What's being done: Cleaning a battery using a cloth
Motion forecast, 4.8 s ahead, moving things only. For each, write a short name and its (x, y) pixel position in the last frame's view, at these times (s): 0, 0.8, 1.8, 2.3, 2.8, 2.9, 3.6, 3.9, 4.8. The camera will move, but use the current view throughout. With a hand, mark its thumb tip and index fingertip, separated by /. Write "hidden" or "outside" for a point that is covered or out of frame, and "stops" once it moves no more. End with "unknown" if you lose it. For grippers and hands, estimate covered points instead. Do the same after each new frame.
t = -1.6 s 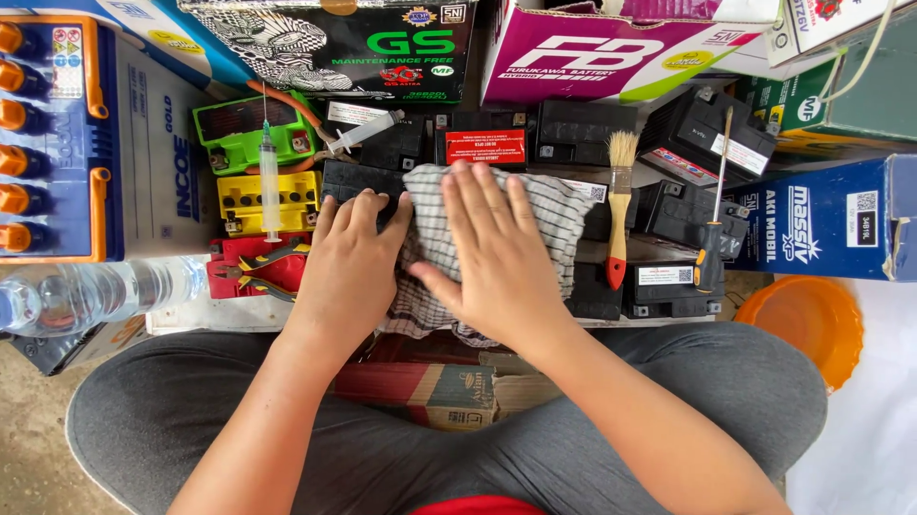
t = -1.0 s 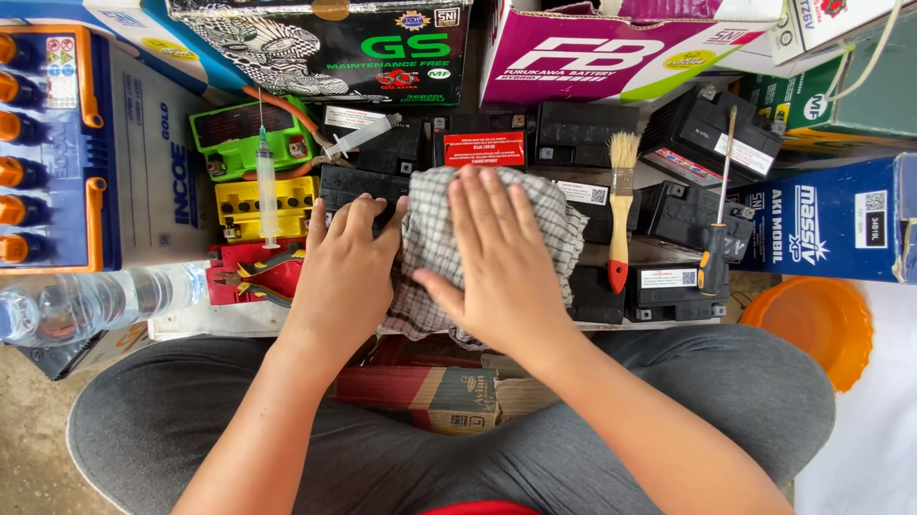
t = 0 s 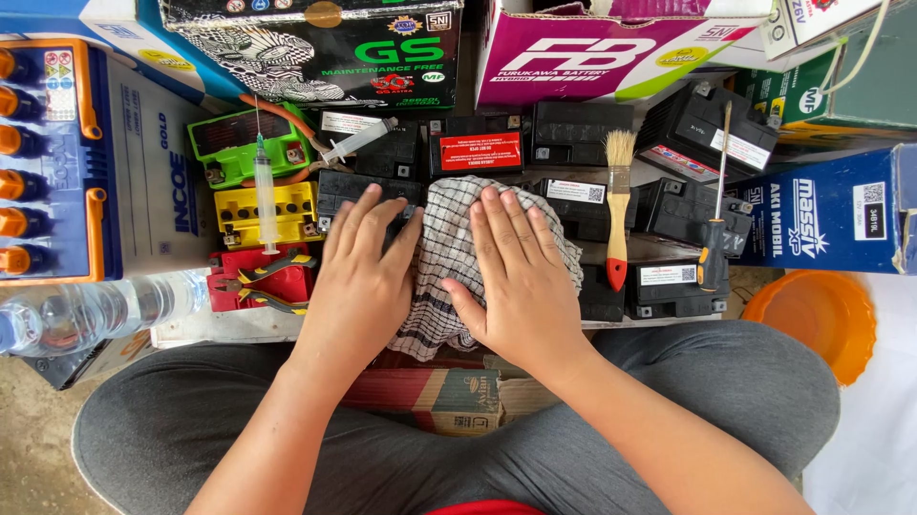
checkered cloth: (480, 260) (491, 269) (765, 220) (719, 218) (740, 213) (754, 220) (505, 253) (497, 315) (480, 284)
black Yuasa battery: hidden hidden (489, 249) (496, 244) (529, 257) (544, 257) (500, 267) (501, 252) hidden
left hand: (398, 255)/(418, 212) (406, 261)/(431, 214) (539, 340)/(530, 200) (529, 312)/(566, 185) (535, 334)/(601, 219) (547, 331)/(598, 215) (492, 336)/(470, 183) (472, 283)/(472, 176) (492, 329)/(459, 175)
right hand: (443, 281)/(473, 206) (432, 309)/(483, 220) (714, 211)/(681, 205) (716, 193)/(702, 168) (761, 189)/(780, 140) (773, 193)/(799, 142) (515, 277)/(492, 226) (490, 373)/(463, 338) (488, 270)/(459, 224)

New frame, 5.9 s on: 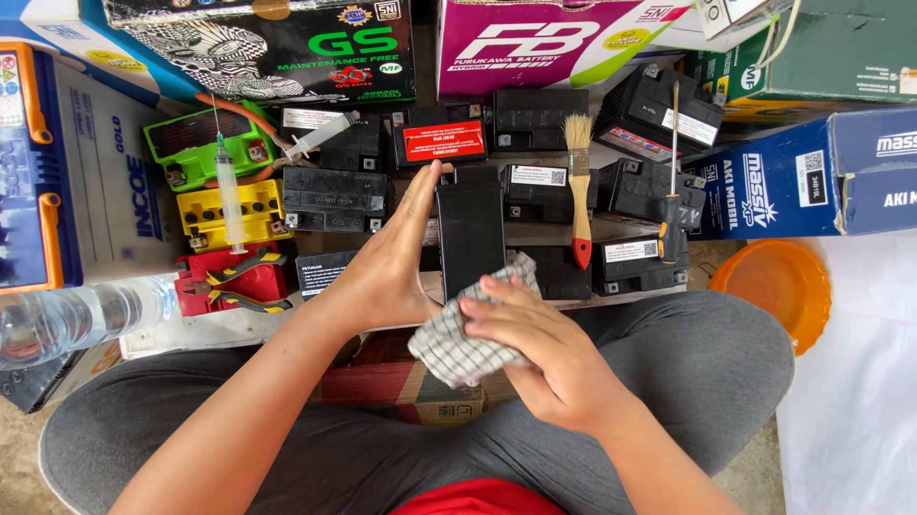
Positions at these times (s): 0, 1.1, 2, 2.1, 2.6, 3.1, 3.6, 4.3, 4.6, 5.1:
checkered cloth: (470, 329) (592, 281) (601, 280) (597, 282) (653, 272) (582, 199) (489, 277) (441, 348) (450, 297) (481, 250)
left hand: (461, 308)/(435, 170) (485, 252)/(493, 274) (483, 293)/(458, 218) (480, 290)/(452, 220) (470, 290)/(442, 218) (458, 299)/(436, 192) (476, 382)/(443, 230) (354, 355)/(349, 323) (319, 301)/(310, 228) (357, 228)/(354, 217)
right hand: (504, 347)/(469, 327) (638, 266)/(616, 231) (657, 251)/(622, 241) (653, 253)/(621, 248) (723, 248)/(691, 221) (639, 212)/(642, 167) (462, 375)/(445, 283) (535, 354)/(523, 329) (607, 308)/(588, 279) (596, 215)/(599, 196)

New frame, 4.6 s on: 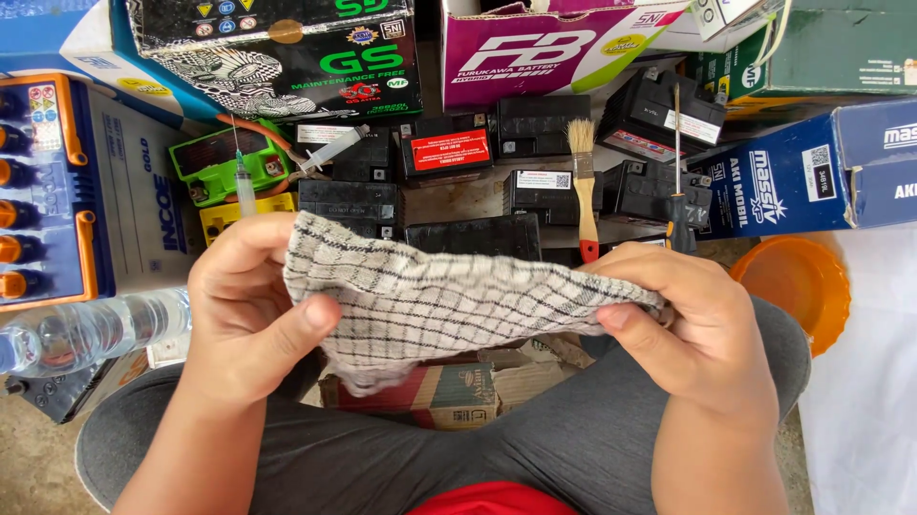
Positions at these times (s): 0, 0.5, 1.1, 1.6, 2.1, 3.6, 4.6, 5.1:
checkered cloth: (451, 300) (482, 256) (492, 302) (530, 362) (561, 292) (471, 254) (494, 227) (461, 245)
black Yuasa battery: (473, 246) (473, 246) (473, 246) (473, 246) (473, 246) (460, 253) stops
left hand: (327, 308)/(318, 239) (364, 238)/(361, 228) (492, 377)/(489, 306) (513, 427)/(475, 258) (523, 385)/(511, 363) (423, 305)/(381, 162) (434, 305)/(370, 150) (420, 296)/(369, 148)
right hand: (605, 308)/(586, 281) (592, 218)/(596, 200) (499, 374)/(537, 277) (634, 369)/(644, 333) (652, 210)/(671, 177) (407, 309)/(431, 201) (463, 235)/(481, 177) (416, 272)/(414, 208)

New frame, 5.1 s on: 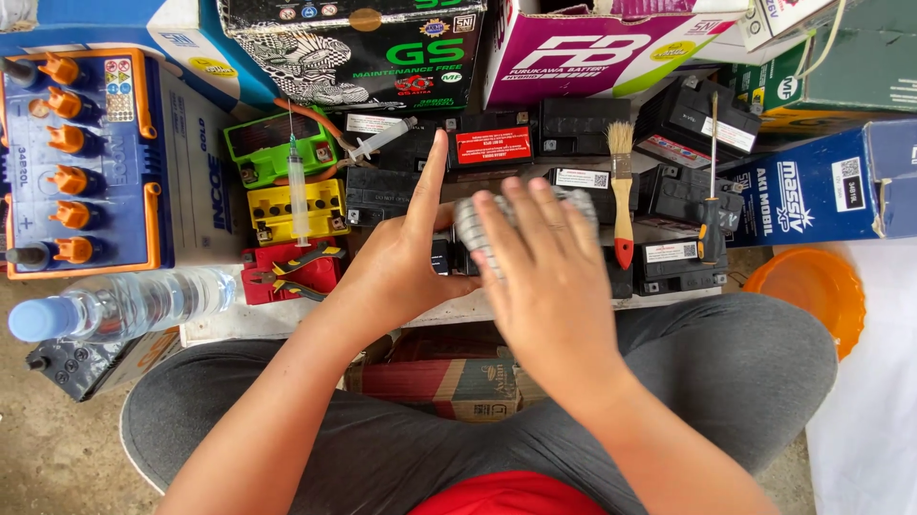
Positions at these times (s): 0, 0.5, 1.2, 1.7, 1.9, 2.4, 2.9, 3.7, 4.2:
checkered cloth: (523, 232) (511, 240) (521, 249) (560, 248) (563, 236) (512, 239) (551, 221) (566, 217) (502, 236)
left hand: (471, 283)/(438, 136) (444, 259)/(432, 142) (446, 258)/(445, 136) (484, 288)/(490, 199) (482, 288)/(487, 200) (450, 274)/(462, 233) (485, 286)/(484, 203) (487, 288)/(485, 204) (442, 255)/(452, 243)
right hand: (476, 257)/(480, 195) (448, 248)/(449, 197) (458, 259)/(451, 207) (548, 260)/(550, 212) (511, 241)/(519, 185) (451, 272)/(467, 200) (512, 234)/(535, 175) (524, 226)/(555, 176) (436, 246)/(443, 195)

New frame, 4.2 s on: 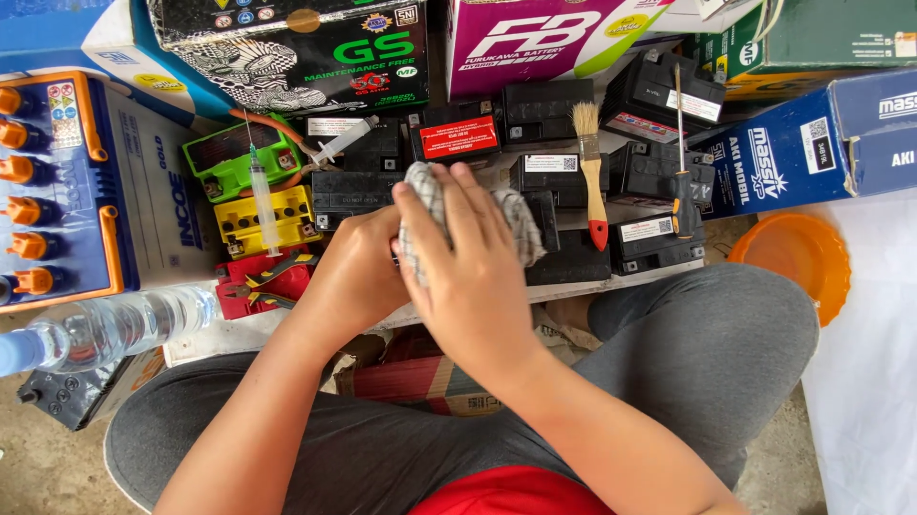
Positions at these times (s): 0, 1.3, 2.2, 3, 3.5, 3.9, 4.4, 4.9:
checkered cloth: (466, 226) (505, 216) (538, 201) (502, 223) (490, 227) (507, 237) (477, 251) (529, 230)
left hand: (412, 251)/(421, 238) (457, 283)/(391, 137) (461, 282)/(390, 139) (457, 281)/(388, 140) (429, 273)/(387, 137) (458, 281)/(389, 139) (418, 255)/(390, 145) (460, 280)/(450, 190)
right hand: (401, 242)/(400, 190) (478, 238)/(493, 176) (513, 226)/(528, 154) (471, 263)/(458, 186) (436, 252)/(424, 189) (474, 269)/(475, 210) (436, 286)/(414, 243) (486, 260)/(498, 199)

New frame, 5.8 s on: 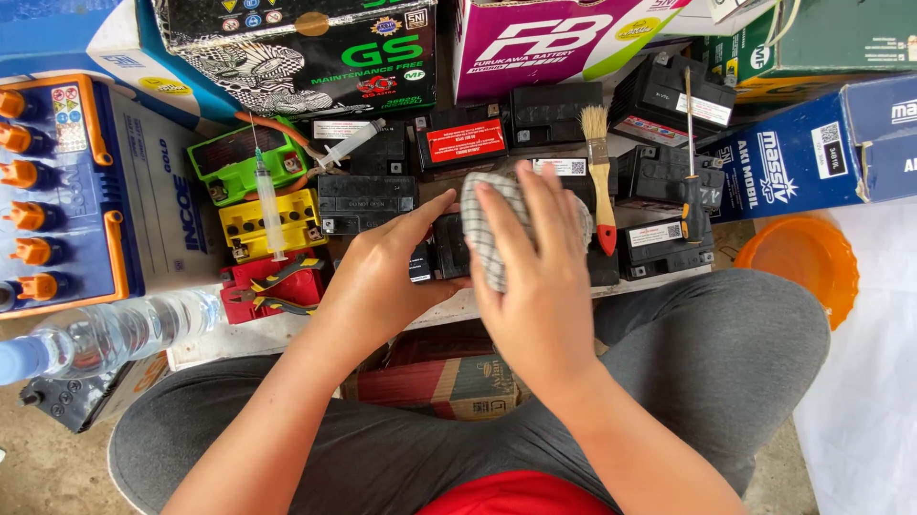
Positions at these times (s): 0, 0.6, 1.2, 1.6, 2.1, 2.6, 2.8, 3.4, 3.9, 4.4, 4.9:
checkered cloth: (516, 229) (549, 214) (462, 236) (519, 223) (528, 223) (472, 234) (514, 219) (481, 235) (509, 228) (547, 222) (495, 245)
left hand: (454, 286)/(451, 192) (469, 284)/(455, 189) (430, 275)/(442, 236) (466, 286)/(453, 197) (468, 285)/(454, 199) (426, 261)/(433, 249) (466, 286)/(454, 199) (444, 276)/(453, 206) (452, 283)/(450, 208) (468, 287)/(458, 206) (447, 281)/(451, 212)
right hand: (477, 250)/(482, 187) (523, 230)/(520, 190) (432, 261)/(431, 198) (485, 240)/(502, 190) (486, 240)/(505, 200) (411, 253)/(421, 195) (480, 239)/(523, 166) (431, 256)/(456, 186) (455, 241)/(469, 181) (525, 235)/(531, 191) (448, 266)/(442, 222)

